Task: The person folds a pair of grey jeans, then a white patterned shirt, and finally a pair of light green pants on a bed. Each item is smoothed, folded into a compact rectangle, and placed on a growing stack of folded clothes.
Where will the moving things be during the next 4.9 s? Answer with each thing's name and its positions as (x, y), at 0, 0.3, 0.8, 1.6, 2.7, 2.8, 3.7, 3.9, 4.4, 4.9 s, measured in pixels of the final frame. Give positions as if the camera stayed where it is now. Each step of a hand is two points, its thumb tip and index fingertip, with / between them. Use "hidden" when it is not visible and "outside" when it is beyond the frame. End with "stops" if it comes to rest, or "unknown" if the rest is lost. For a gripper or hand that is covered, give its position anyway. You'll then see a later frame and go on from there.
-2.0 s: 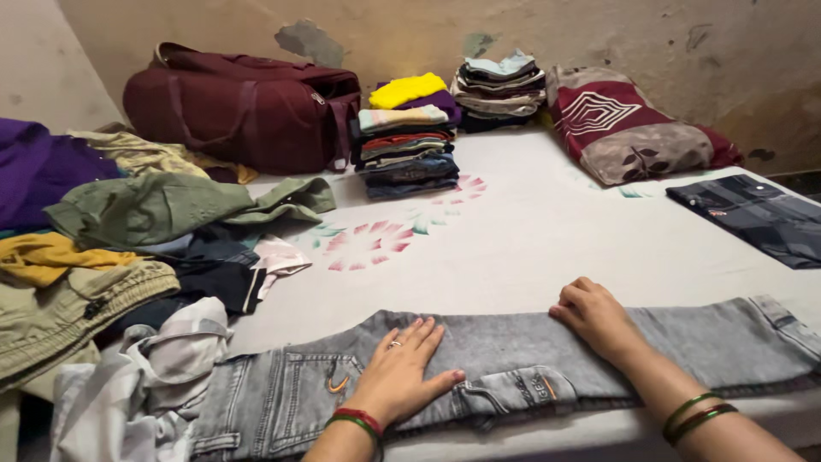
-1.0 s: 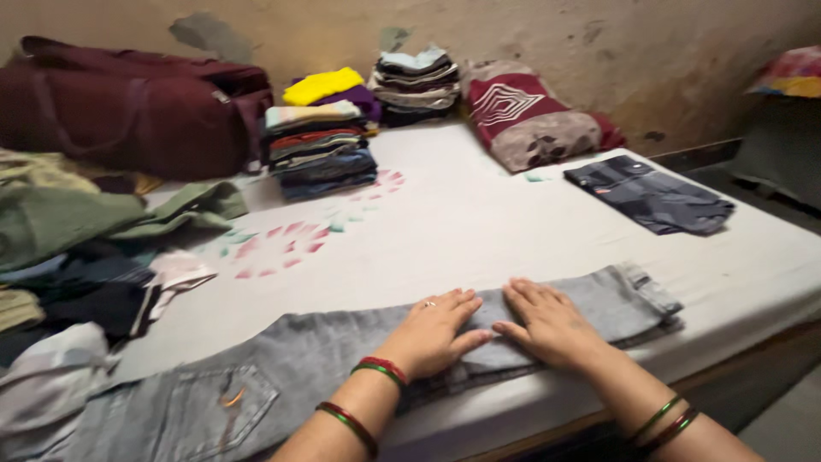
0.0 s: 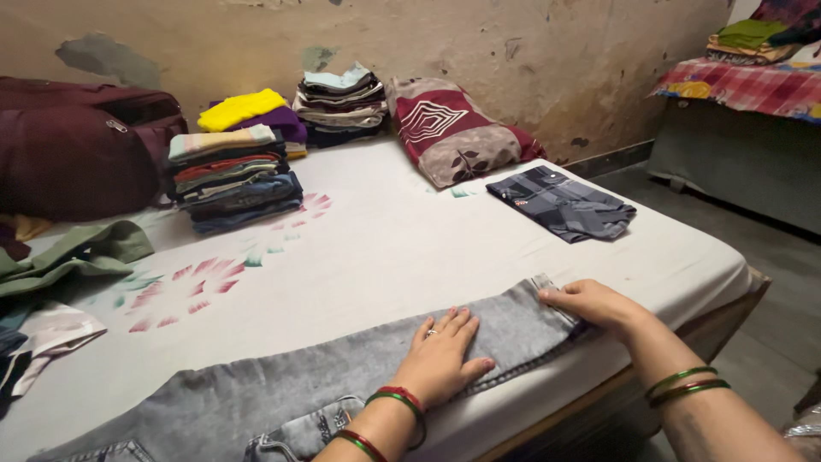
grey jeans: (314, 382) (315, 382) (275, 399) (239, 415) (240, 412) (245, 410) (251, 413) (248, 414) (278, 398) (278, 392)
left hand: (490, 366)/(473, 319) (496, 371)/(476, 319) (492, 377)/(458, 329) (378, 337)/(356, 336) (379, 344)/(365, 339) (375, 340)/(366, 338) outside outside outside outside
right hand: (540, 296)/(551, 311) (549, 288)/(555, 305) (427, 286)/(443, 264) (446, 299)/(439, 306) (410, 338)/(398, 319) (385, 347)/(381, 316) (384, 350)/(383, 319) (367, 339)/(367, 302) (146, 435)/(188, 374) (147, 435)/(187, 376)

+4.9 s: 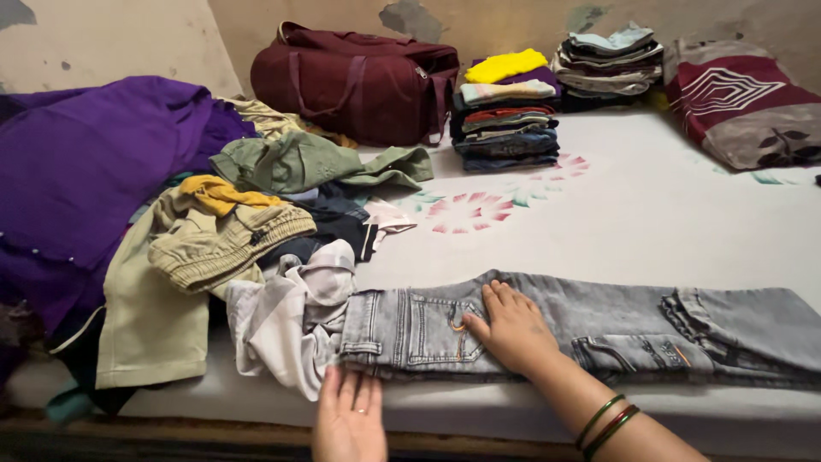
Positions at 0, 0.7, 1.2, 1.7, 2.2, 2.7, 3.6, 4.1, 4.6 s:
grey jeans: (571, 323) (570, 330) (597, 319) (634, 327) (636, 326) (658, 323) (679, 322) (668, 332) (666, 328)
left hand: (328, 374)/(344, 361) (364, 337)/(356, 329) (472, 214)/(453, 195) (631, 215)/(594, 188) (766, 291)/(729, 244) (641, 318)/(634, 299) (656, 365)/(651, 323) (556, 324)/(536, 309) (516, 340)/(518, 333)
right hand: (467, 317)/(488, 286) (460, 296)/(492, 271) (518, 248)/(482, 269) (658, 251)/(644, 248) (794, 281)/(718, 294) (730, 301)/(739, 321) (780, 314)/(799, 325) (778, 333)/(801, 348) (777, 310)/(758, 325)

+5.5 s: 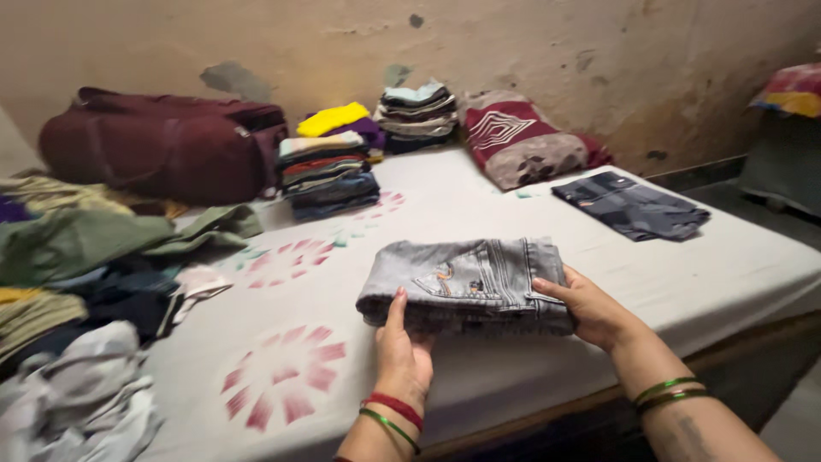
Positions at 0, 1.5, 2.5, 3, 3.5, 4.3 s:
grey jeans: (464, 285) (631, 161) (630, 163) (636, 166) (632, 155) (506, 176)
left hand: (400, 295)/(402, 290) (573, 199)/(548, 201) (559, 180)/(557, 191) (562, 182)/(552, 190) (553, 205)/(544, 204) (402, 312)/(398, 305)
right hand: (535, 282)/(525, 268) (658, 195)/(680, 186) (658, 200)/(696, 185) (654, 203)/(680, 192) (638, 207)/(640, 206) (445, 292)/(446, 288)

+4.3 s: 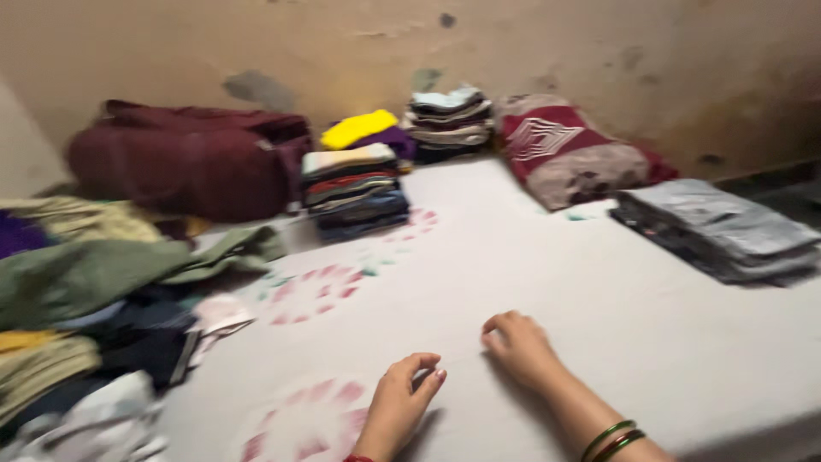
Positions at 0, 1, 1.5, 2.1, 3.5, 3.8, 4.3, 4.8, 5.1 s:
white patterned shirt: (90, 426) (90, 426) (90, 426) outside (259, 419) (262, 420) (282, 418) (295, 422) (261, 420)
left hand: (440, 374)/(435, 361) (267, 384)/(262, 375) (163, 402)/(150, 371) (239, 393)/(245, 389) (246, 335)/(262, 337) (239, 319)/(256, 315) (248, 356)/(243, 342) (270, 321)/(283, 343) (181, 278)/(209, 264)
right hand: (487, 340)/(488, 333) (296, 378)/(308, 344) (295, 371)/(310, 337) (316, 434)/(323, 385) (337, 356)/(305, 381) (307, 421)/(299, 376) (411, 262)/(405, 270) (354, 313)/(362, 286) outside/(294, 426)

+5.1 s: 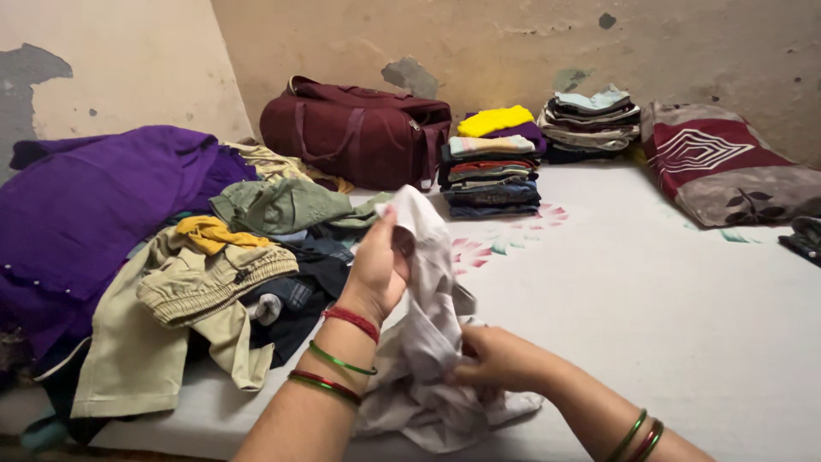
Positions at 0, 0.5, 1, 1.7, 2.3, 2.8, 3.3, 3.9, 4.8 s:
white patterned shirt: (430, 334) (455, 306) (498, 279) (503, 276) (501, 297) (502, 306) (524, 298) (527, 351) (531, 344)
left hand: (388, 211)/(407, 206) (374, 219)/(369, 213) (410, 217)/(405, 214) (460, 225)/(438, 218) (415, 305)/(405, 317) (440, 333)/(427, 334) (432, 341)/(434, 311) (373, 412)/(369, 359) (398, 341)/(400, 313)
right hand: (449, 376)/(445, 350) (575, 235)/(565, 232) (608, 218)/(629, 192) (562, 243)/(574, 211) (602, 291)/(606, 285) (607, 312)/(610, 310) (705, 307)/(699, 302) (737, 433)/(737, 421) (455, 414)/(458, 389)

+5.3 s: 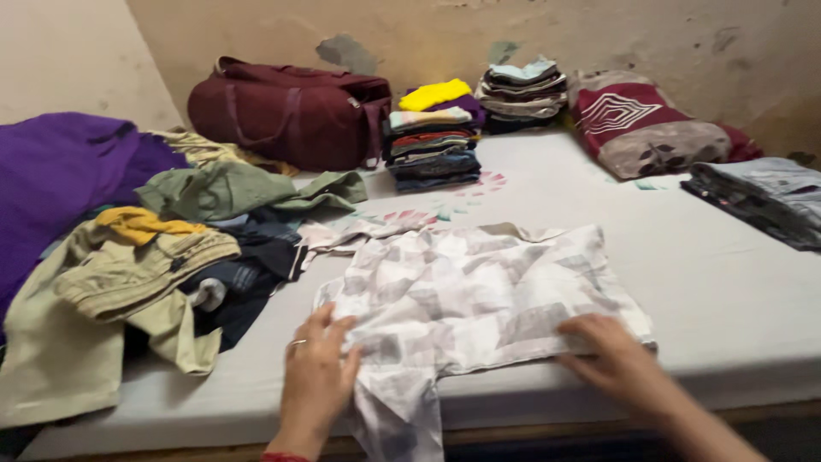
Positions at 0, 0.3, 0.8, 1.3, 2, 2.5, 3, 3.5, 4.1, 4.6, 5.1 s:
white patterned shirt: (468, 298) (468, 300) (475, 299) (457, 300) (464, 290) (468, 287) (466, 285) (471, 285) (463, 289) (467, 294) (485, 291)
left hand: (358, 351)/(350, 321) (465, 372)/(461, 357) (403, 277)/(403, 277) (360, 260)/(344, 269) (362, 243)/(354, 246) (371, 217)/(337, 198) (369, 240)/(360, 241) (419, 232)/(418, 231) (345, 273)/(328, 284) (335, 283)/(322, 284) (381, 323)/(363, 289)
right hand: (563, 359)/(561, 332) (642, 354)/(629, 339) (595, 276)/(590, 269) (548, 243)/(548, 244) (543, 229)/(548, 224) (542, 229)/(546, 226) (541, 225)/(546, 224) (541, 225)/(546, 225) (510, 246)/(521, 227) (490, 282)/(497, 259) (418, 335)/(420, 288)

